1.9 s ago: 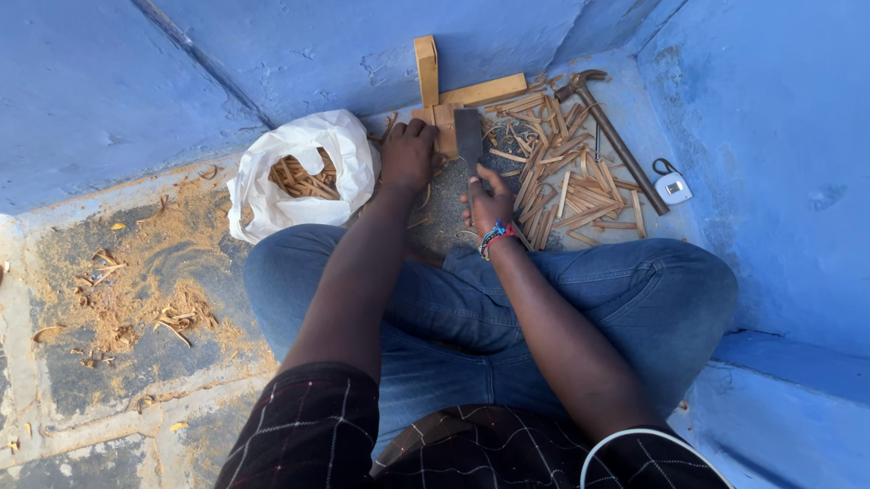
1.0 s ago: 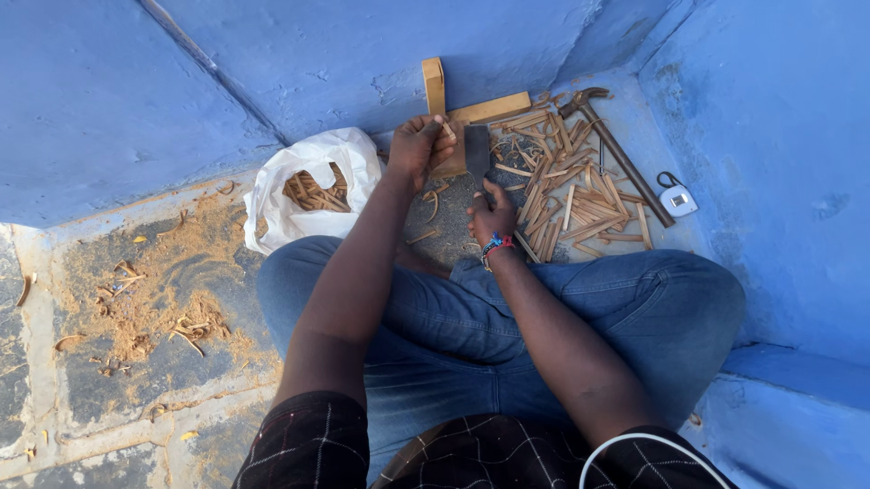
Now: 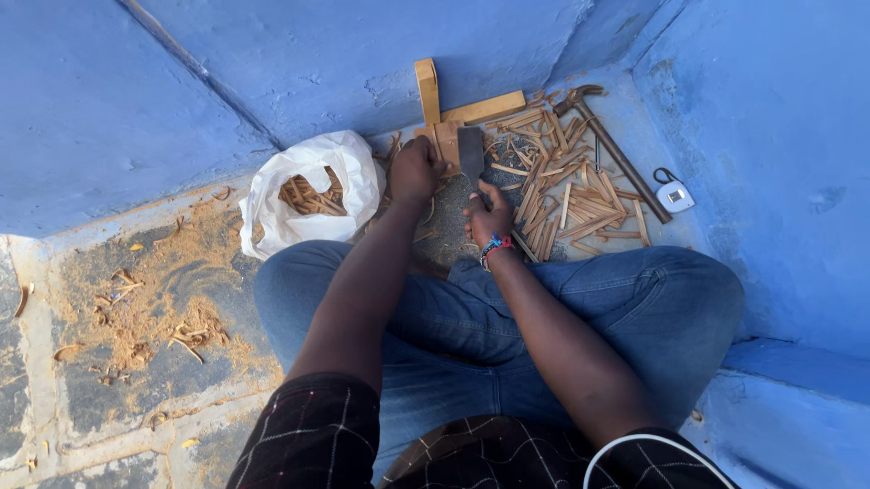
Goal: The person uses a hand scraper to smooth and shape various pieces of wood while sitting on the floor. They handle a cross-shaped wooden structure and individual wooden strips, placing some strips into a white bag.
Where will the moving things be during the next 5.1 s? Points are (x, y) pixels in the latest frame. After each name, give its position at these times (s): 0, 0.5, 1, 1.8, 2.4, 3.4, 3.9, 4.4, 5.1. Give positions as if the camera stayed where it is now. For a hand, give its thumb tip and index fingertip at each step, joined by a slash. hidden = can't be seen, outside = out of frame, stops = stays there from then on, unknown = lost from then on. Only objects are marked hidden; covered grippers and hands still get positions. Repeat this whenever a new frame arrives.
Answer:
wide-bladed metal hand scraper: (473, 171) (456, 175) (451, 167) (455, 164) (525, 143) (542, 145) (540, 147) (678, 157) (705, 126)
thin wooden strip: (436, 143) hidden hidden hidden (469, 142) (487, 167) hidden hidden hidden
left hand: (447, 166)/(428, 157) (436, 163)/(425, 139) (435, 168)/(426, 136) (442, 157)/(429, 121) (447, 137)/(458, 137) (491, 149)/(504, 131) (317, 150)/(323, 146) (395, 171)/(406, 154) (588, 206)/(579, 193)
right hand: (472, 196)/(478, 181) (464, 196)/(465, 184) (454, 190)/(457, 180) (465, 182)/(466, 172) (529, 176)/(535, 163) (543, 175)/(549, 167) (540, 167)/(544, 161) (681, 145)/(691, 130) (686, 144)/(691, 137)

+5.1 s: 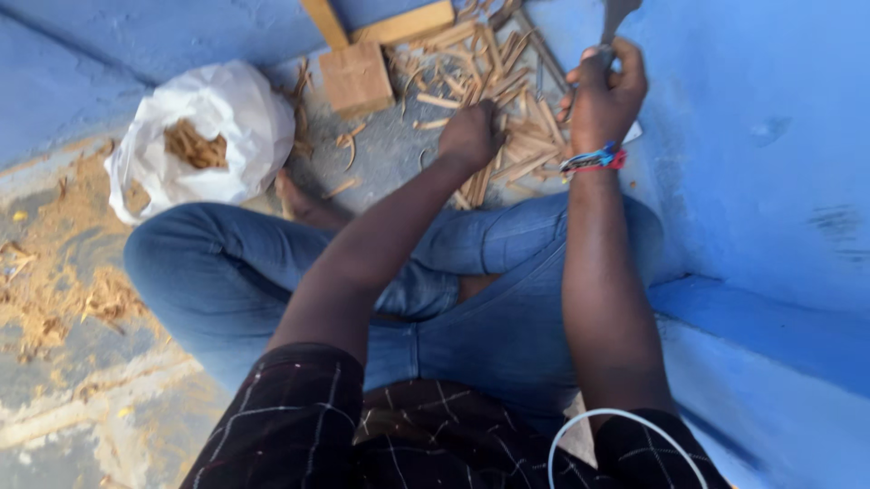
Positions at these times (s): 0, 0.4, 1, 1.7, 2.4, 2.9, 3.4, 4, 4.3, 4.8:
wide-bladed metal hand scraper: (610, 24) (596, 11) (463, 61) (423, 116) (386, 127) (399, 133) (371, 149) (358, 153) (362, 155) (381, 86)
thin wooden strip: hidden (509, 122) (340, 74) (279, 65) (324, 79) (329, 86) (330, 80) (333, 74) (335, 77) (355, 90)
left hand: (501, 137)/(491, 121) (504, 133)/(507, 108) (315, 56)/(326, 42) (282, 63)/(284, 48) (325, 109)/(331, 104) (335, 115)/(334, 106) (329, 114)/(335, 97) (335, 122)/(342, 99) (351, 129)/(349, 104) (358, 133)/(359, 119)
right hand: (588, 52)/(597, 42) (575, 50)/(578, 46) (467, 101)/(468, 98) (423, 148)/(429, 142) (383, 164)/(390, 149) (396, 164)/(405, 148) (374, 186)/(382, 153) (366, 189)/(369, 160) (364, 186)/(367, 158) (370, 104)/(375, 79)

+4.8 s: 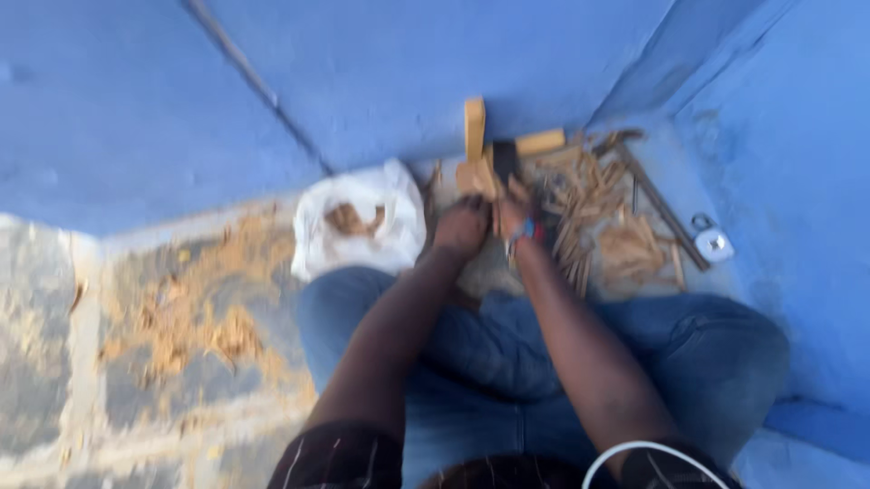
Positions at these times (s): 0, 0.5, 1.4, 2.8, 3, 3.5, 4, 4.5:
wide-bladed metal hand scraper: (506, 177) (536, 179) (520, 204) (508, 213) (510, 217) (509, 216) (500, 210) (495, 212)
thin wooden strip: (485, 177) (479, 159) stops
left hand: (480, 210)/(481, 199) (468, 189)/(478, 164) (480, 197)/(486, 176) (485, 195)/(470, 187) (486, 196)/(482, 205) (476, 185)/(461, 165) (502, 213)/(514, 234) (497, 211)/(507, 233)
right hand: (494, 189)/(499, 170) (536, 210)/(541, 186) (520, 228)/(527, 207) (508, 242)/(514, 219) (510, 241)/(516, 219) (509, 242)/(515, 221) (512, 249)/(508, 228) (505, 245)/(498, 231)

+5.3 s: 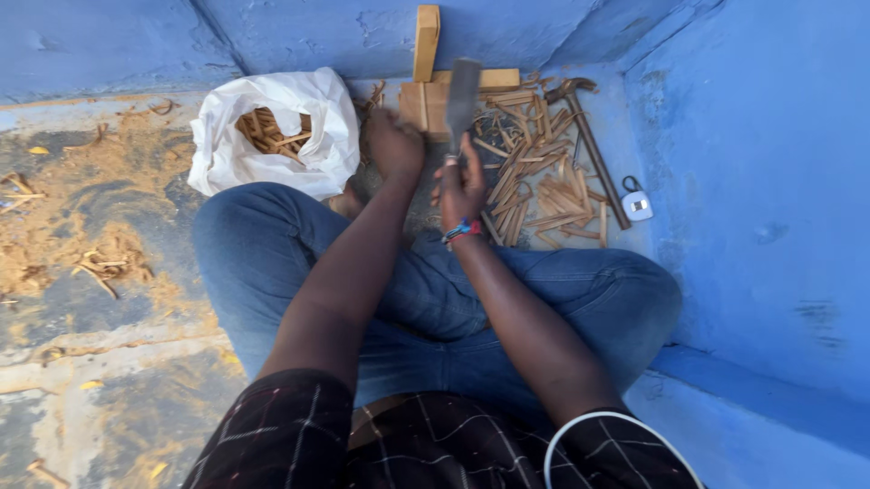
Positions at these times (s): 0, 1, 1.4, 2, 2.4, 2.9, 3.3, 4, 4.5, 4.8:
wide-bladed metal hand scraper: (457, 122) (457, 148) (456, 149) (449, 151) (439, 160) (434, 147) (449, 106) (520, 151) (485, 151) (479, 152)
thin wooden strip: (423, 106) (421, 100) (423, 97) (424, 99) (424, 99) (424, 99) (424, 99) (432, 106) (435, 131) (432, 121)
left hand: (406, 122)/(396, 113) (422, 129)/(430, 118) (427, 129)/(434, 119) (449, 145)/(445, 163) (440, 157)/(449, 176) (433, 140)/(443, 167) (407, 111)/(400, 117) (440, 127)/(423, 106) (423, 118)/(425, 116) (426, 112)/(437, 101)
right hand: (448, 160)/(462, 134) (454, 175)/(463, 154) (455, 180)/(463, 159) (462, 181)/(457, 164) (458, 185)/(449, 172) (449, 167)/(440, 156) (454, 137)/(460, 118) (506, 176)/(518, 163) (476, 181)/(488, 159) (471, 183)/(483, 163)

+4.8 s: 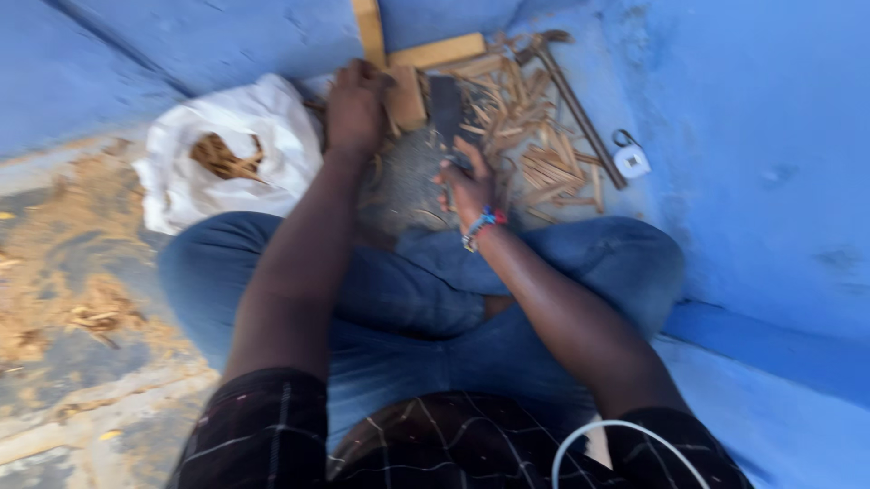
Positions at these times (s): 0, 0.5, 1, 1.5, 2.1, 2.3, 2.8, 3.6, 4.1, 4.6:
wide-bladed metal hand scraper: (447, 130) (438, 142) (423, 151) (418, 152) (406, 156) (397, 150) (392, 116) (450, 127) (424, 135) (420, 136)
thin wooden strip: (392, 106) (382, 89) (377, 81) (375, 81) (377, 79) (376, 77) (376, 82) (377, 90) (388, 83) (407, 90)
left hand: (381, 99)/(391, 84) (383, 123)/(390, 106) (379, 111)/(384, 91) (376, 112)/(383, 93) (380, 115)/(387, 93) (378, 115)/(387, 92) (386, 120)/(385, 88) (358, 91)/(356, 75) (373, 92)/(371, 71) (407, 93)/(405, 55)
right hand: (444, 166)/(455, 140) (438, 176)/(447, 149) (431, 190)/(436, 160) (428, 191)/(433, 160) (411, 190)/(414, 165) (400, 179)/(405, 156) (398, 153)/(401, 134) (448, 150)/(458, 128) (428, 169)/(432, 146) (418, 169)/(423, 145)

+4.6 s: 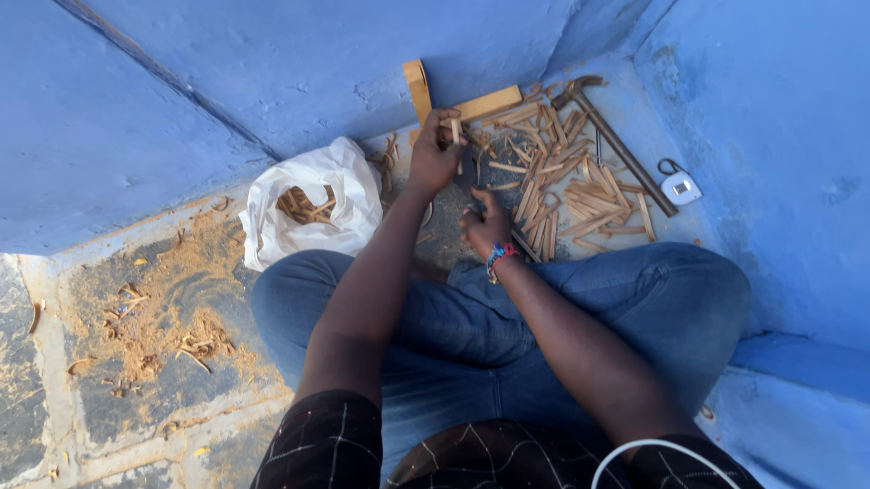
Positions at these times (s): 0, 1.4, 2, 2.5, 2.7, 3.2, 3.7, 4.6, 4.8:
wide-bladed metal hand scraper: (468, 183) (471, 182) (471, 182) (468, 185) (476, 180) (493, 162) (494, 153) (483, 162) (489, 155)
thin wooden strip: (457, 144) (528, 155) (480, 141) (472, 131) (479, 127) hidden hidden hidden hidden
left hand: (456, 146)/(455, 115) (486, 193)/(486, 185) (474, 146)/(484, 139) (470, 140)/(475, 130) (462, 144)/(461, 138) (439, 145)/(437, 127) (452, 149)/(456, 137) (462, 153)/(463, 150) (456, 153)/(457, 143)
right hand: (465, 212)/(470, 191) (539, 152)/(530, 146) (476, 196)/(479, 179) (467, 228)/(463, 201) (477, 218)/(472, 198) (490, 200)/(490, 181) (494, 190)/(494, 171) (486, 196)/(484, 178) (490, 191)/(490, 174)

